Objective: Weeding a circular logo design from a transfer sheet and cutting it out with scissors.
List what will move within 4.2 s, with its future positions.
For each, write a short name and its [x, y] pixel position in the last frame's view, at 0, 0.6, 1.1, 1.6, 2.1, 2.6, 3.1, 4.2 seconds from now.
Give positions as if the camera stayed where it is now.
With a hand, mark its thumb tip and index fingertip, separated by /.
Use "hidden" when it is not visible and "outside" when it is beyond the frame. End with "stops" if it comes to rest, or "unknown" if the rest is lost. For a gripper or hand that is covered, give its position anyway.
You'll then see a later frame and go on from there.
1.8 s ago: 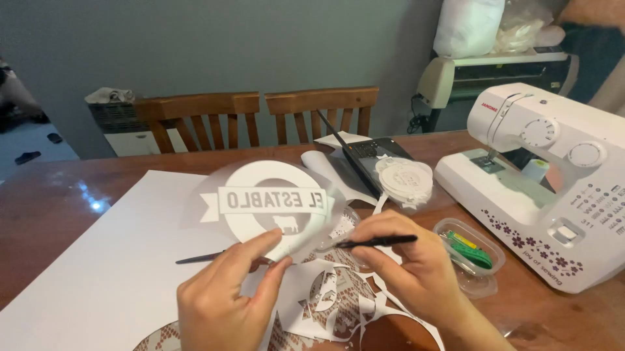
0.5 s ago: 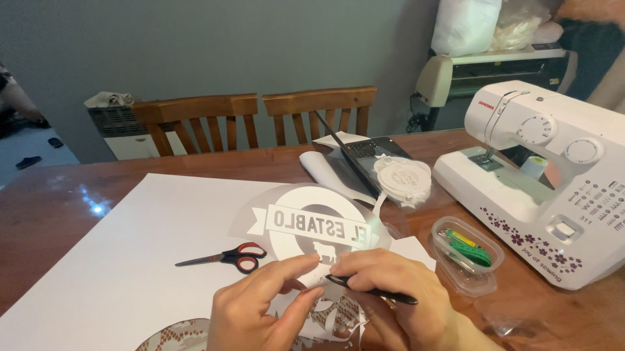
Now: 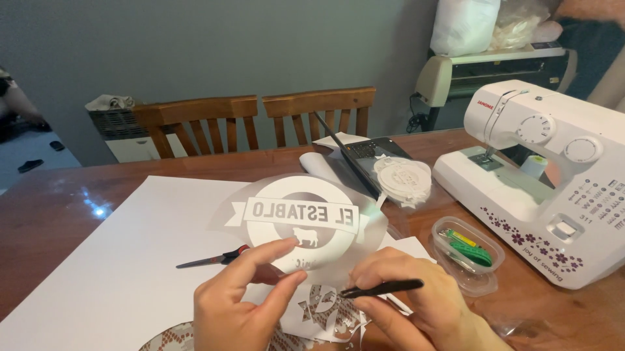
clear transfer sheet with white EL ESTABLO logo: [303, 221] [305, 229] [288, 216] [285, 214] [303, 222] [307, 233] [295, 218] [324, 241]
black tweezers: [383, 289] [414, 290] [404, 276] [384, 278] [378, 282] [391, 276] [378, 289] [357, 317]
left hand: [299, 273]/[290, 243] [295, 271]/[286, 242] [292, 264]/[275, 235] [290, 264]/[276, 235] [297, 270]/[292, 245] [307, 277]/[300, 256] [313, 279]/[294, 246] [305, 289]/[307, 270]
right hand: [362, 303]/[363, 278] [381, 293]/[396, 294] [384, 273]/[357, 291] [377, 270]/[338, 289] [352, 293]/[347, 268] [372, 289]/[362, 281] [350, 299]/[348, 281] [331, 311]/[330, 306]

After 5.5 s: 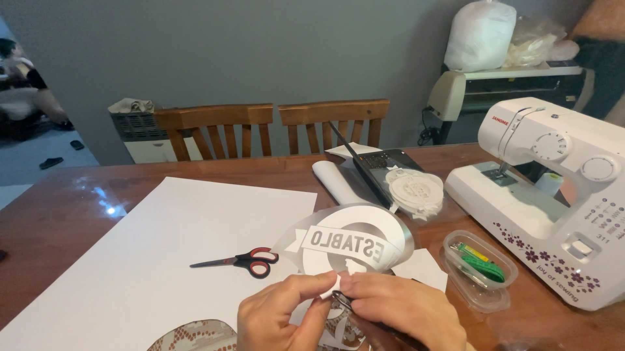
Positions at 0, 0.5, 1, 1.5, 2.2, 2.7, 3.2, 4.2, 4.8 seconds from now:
clear transfer sheet with white EL ESTABLO logo: [348, 249] [349, 248] [349, 247] [350, 247] [349, 246] [354, 237] [280, 180] [298, 189] [307, 191]
black tweezers: [379, 323] [380, 323] [386, 318] [382, 320] [384, 320] [405, 307] [393, 270] [400, 263] [401, 260]
left hand: [324, 296]/[332, 279] [321, 296]/[335, 278] [324, 297]/[338, 279] [318, 300]/[339, 281] [318, 300]/[340, 281] [336, 291]/[331, 261] [313, 276]/[262, 215] [332, 287]/[276, 216] [311, 288]/[282, 218]
right hand: [352, 311]/[353, 305] [355, 313]/[353, 308] [351, 306]/[356, 308] [352, 311]/[353, 305] [355, 318]/[355, 313] [384, 295]/[375, 291] [379, 280]/[371, 267] [388, 269]/[381, 262] [392, 264]/[382, 256]

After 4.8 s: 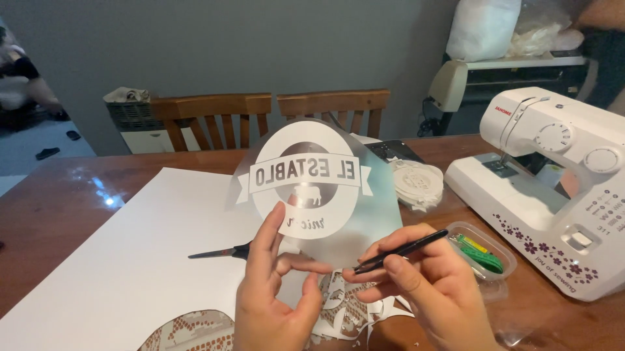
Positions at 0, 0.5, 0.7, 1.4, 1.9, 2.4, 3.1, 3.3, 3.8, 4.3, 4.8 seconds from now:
clear transfer sheet with white EL ESTABLO logo: [306, 180] [333, 218] [339, 207] [354, 229] [350, 228] [352, 232] [352, 238] [350, 237] [353, 241] [350, 242] [349, 236]
black tweezers: [401, 251] [411, 272] [411, 276] [395, 304] [391, 303] [392, 303] [386, 307] [386, 306] [391, 304] stops
left hand: [310, 279]/[281, 208] [317, 281]/[314, 229] [321, 277]/[310, 230] [319, 277]/[329, 256] [322, 274]/[334, 257] [326, 276]/[331, 256] [329, 275]/[335, 261] stops
right hand: [391, 254]/[381, 247] [393, 280]/[392, 266] [392, 283]/[390, 270] [367, 293]/[373, 283] [362, 289]/[371, 283] [364, 288]/[371, 282] [356, 293]/[364, 290] [357, 291]/[362, 289] [364, 292]/[368, 288] [361, 292]/[365, 288] [364, 288]/[370, 286]

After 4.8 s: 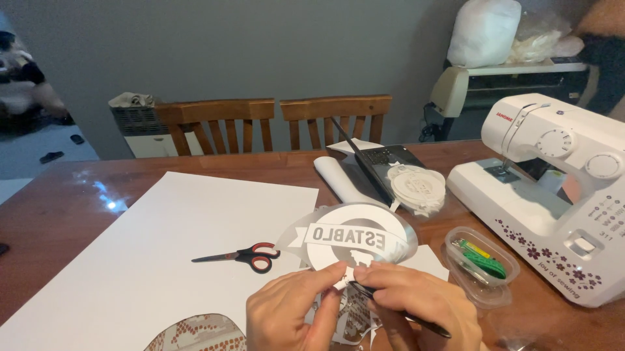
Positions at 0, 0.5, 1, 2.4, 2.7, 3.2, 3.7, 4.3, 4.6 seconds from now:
clear transfer sheet with white EL ESTABLO logo: [353, 242] [344, 225] [313, 185] [329, 201] [343, 208] [318, 201] [308, 192] [310, 191] [327, 196]
black tweezers: [398, 309] [411, 284] [389, 275] [425, 282] [364, 322] [352, 311] [353, 304] [381, 269] [414, 266]
left hand: [331, 282]/[341, 267] [331, 278]/[328, 248] [347, 289]/[295, 218] [313, 277]/[301, 231] [318, 274]/[305, 230] [300, 258]/[289, 229] [306, 252]/[294, 218] [309, 251]/[293, 216] [312, 254]/[299, 225]
right hand: [369, 296]/[375, 293] [384, 284]/[397, 276] [379, 287]/[377, 268] [420, 278]/[401, 283] [345, 295]/[355, 286] [344, 281]/[345, 277] [349, 273]/[349, 271] [382, 269]/[367, 258] [404, 263]/[382, 243]

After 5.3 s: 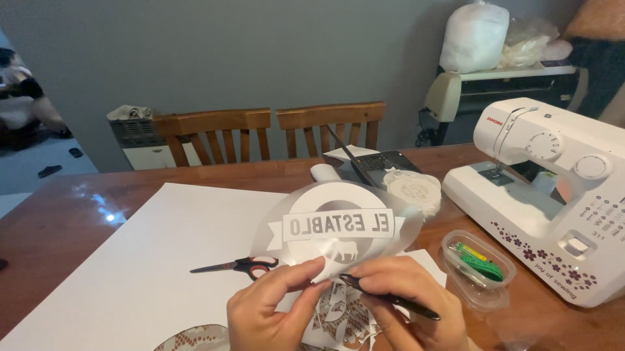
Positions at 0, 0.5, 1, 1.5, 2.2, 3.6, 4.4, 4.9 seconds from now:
clear transfer sheet with white EL ESTABLO logo: [338, 229] [339, 233] [340, 233] [339, 231] [325, 219] [342, 240] stops
black tweezers: [390, 296] [377, 311] [380, 309] [390, 300] [386, 309] [382, 313] [389, 311] [383, 310]
left hand: [328, 282]/[319, 263] [326, 283]/[325, 270] [330, 286]/[324, 269] [328, 284]/[320, 264] [323, 276]/[313, 256] [326, 287]/[325, 274] stops
right hand: [369, 298]/[363, 283] [352, 301]/[348, 297] [355, 299]/[354, 297] [364, 306]/[365, 291] [361, 305]/[366, 304] [355, 304]/[357, 302] [362, 300]/[360, 303] [355, 300]/[354, 301]

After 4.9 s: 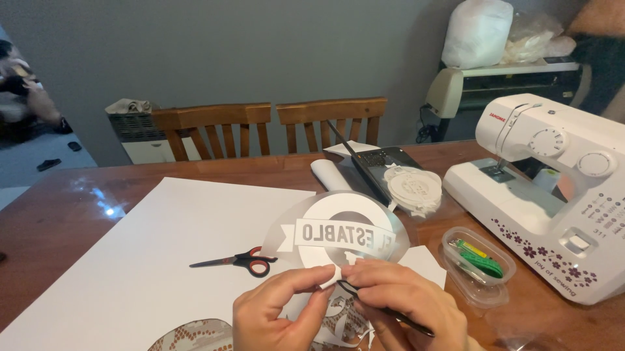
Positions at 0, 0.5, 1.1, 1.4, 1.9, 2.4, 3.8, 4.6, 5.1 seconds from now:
clear transfer sheet with white EL ESTABLO logo: [344, 238] [346, 239] [345, 243] [347, 242] [347, 244] [346, 237] [352, 261] [358, 245] [344, 243]
black tweezers: [386, 308] [389, 313] [382, 315] [387, 312] [383, 316] [388, 312] [405, 234] [412, 214] [441, 280]
left hand: [332, 282]/[330, 271] [331, 285]/[330, 271] [327, 288]/[331, 275] [331, 284]/[334, 275] [328, 288]/[333, 275] [335, 288]/[334, 269] [291, 257]/[292, 238] [330, 296]/[323, 257] [324, 286]/[319, 267]
right hand: [358, 297]/[357, 299] [364, 300]/[361, 303] [353, 303]/[355, 304] [360, 301]/[359, 302] [354, 301]/[356, 304] [363, 297]/[362, 302] [386, 237]/[417, 255] [391, 220]/[382, 230] [453, 274]/[405, 269]

